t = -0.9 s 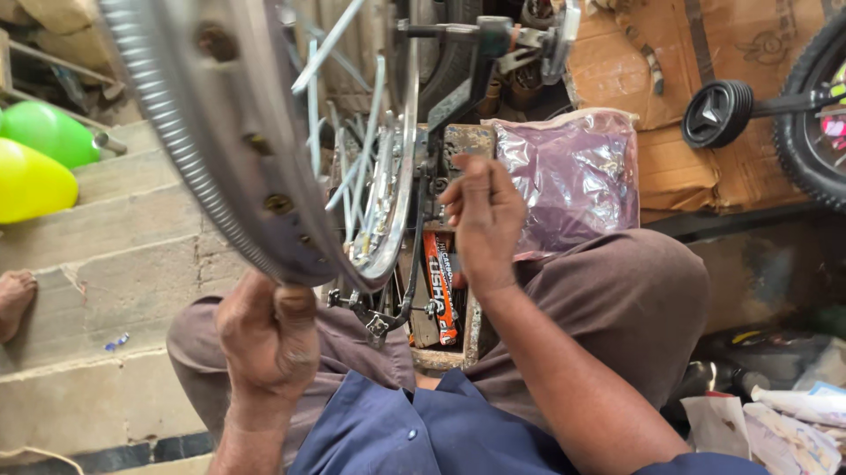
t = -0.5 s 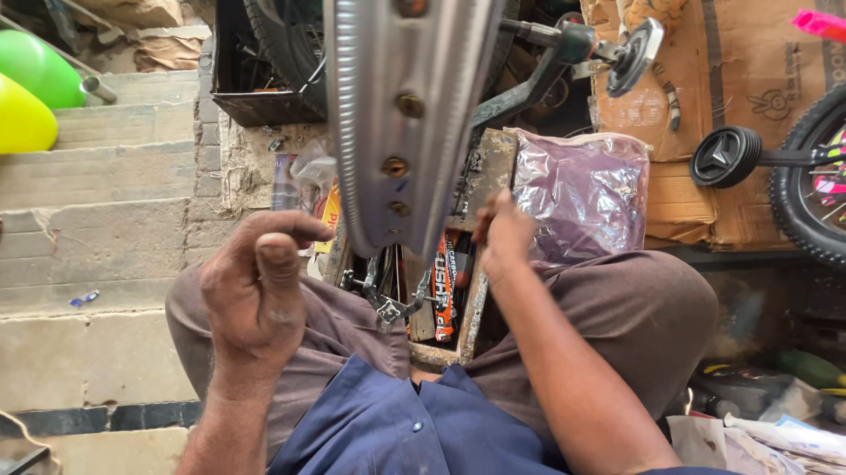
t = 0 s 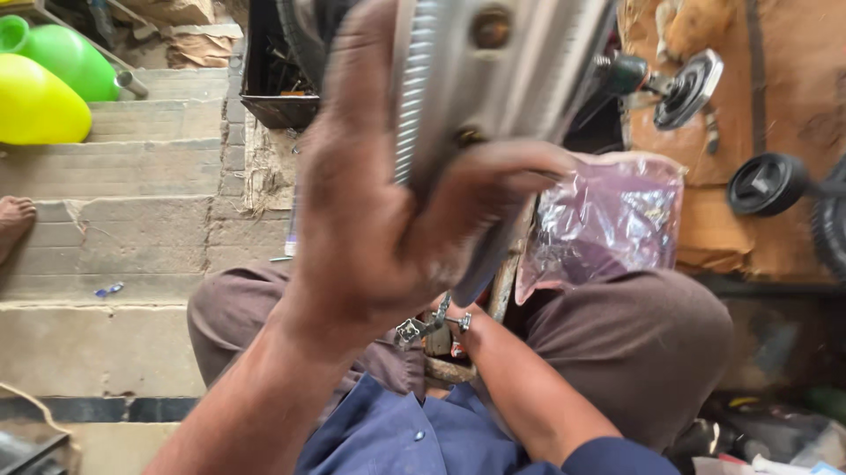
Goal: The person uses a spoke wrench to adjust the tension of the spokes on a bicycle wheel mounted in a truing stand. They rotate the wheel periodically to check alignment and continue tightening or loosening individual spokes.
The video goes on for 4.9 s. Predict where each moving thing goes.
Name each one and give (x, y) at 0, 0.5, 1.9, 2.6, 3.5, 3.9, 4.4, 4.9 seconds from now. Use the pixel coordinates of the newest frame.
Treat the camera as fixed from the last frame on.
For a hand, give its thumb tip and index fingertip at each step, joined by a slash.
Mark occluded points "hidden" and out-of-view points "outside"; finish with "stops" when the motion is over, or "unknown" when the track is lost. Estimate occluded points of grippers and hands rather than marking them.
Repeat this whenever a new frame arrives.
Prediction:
silver spoked wheel rim with hub: (489, 99) (455, 87) (464, 67) (515, 59) (466, 39) (494, 42) (535, 5) (543, 10)
small metal spoke wrench: hidden hidden (474, 234) hidden (575, 212) (629, 123) hidden hidden
left hand: (492, 211)/(445, 26) (409, 191)/(329, 59) (390, 238)/(349, 180) (401, 139)/(392, 100) (393, 165)/(395, 158) (380, 140)/(370, 104) (415, 25)/(444, 1) (424, 21)/outside
right hand: (400, 260)/(395, 257) (433, 256)/(434, 246) (470, 226)/(465, 212) (453, 270)/(445, 252) (582, 177)/(575, 170) (585, 109)/(587, 85) (561, 55)/(577, 23) outside/(587, 6)

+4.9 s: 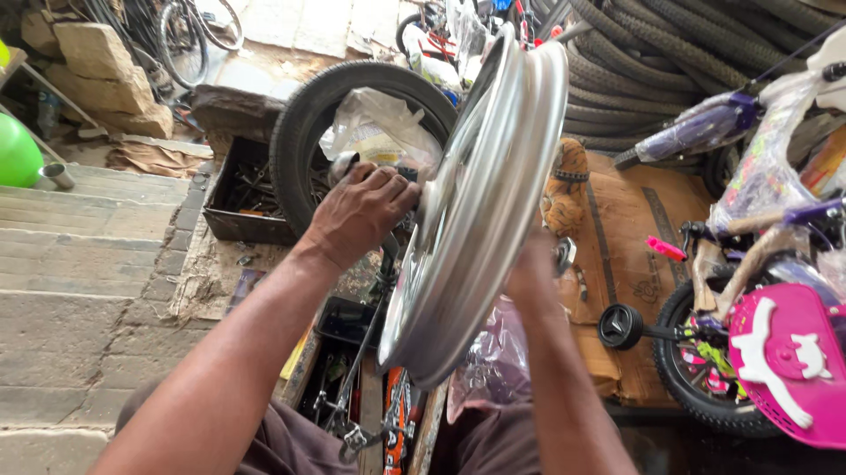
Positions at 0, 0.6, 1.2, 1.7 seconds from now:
silver spoked wheel rim with hub: (473, 208) (492, 207) (508, 191) (507, 191)
left hand: (399, 201)/(417, 186) (402, 213)/(423, 189) (437, 193)/(442, 185) (438, 193)/(441, 184)
right hand: (526, 209)/(497, 208) (467, 326)/(447, 317) (473, 399)/(476, 387) (461, 394)/(467, 376)

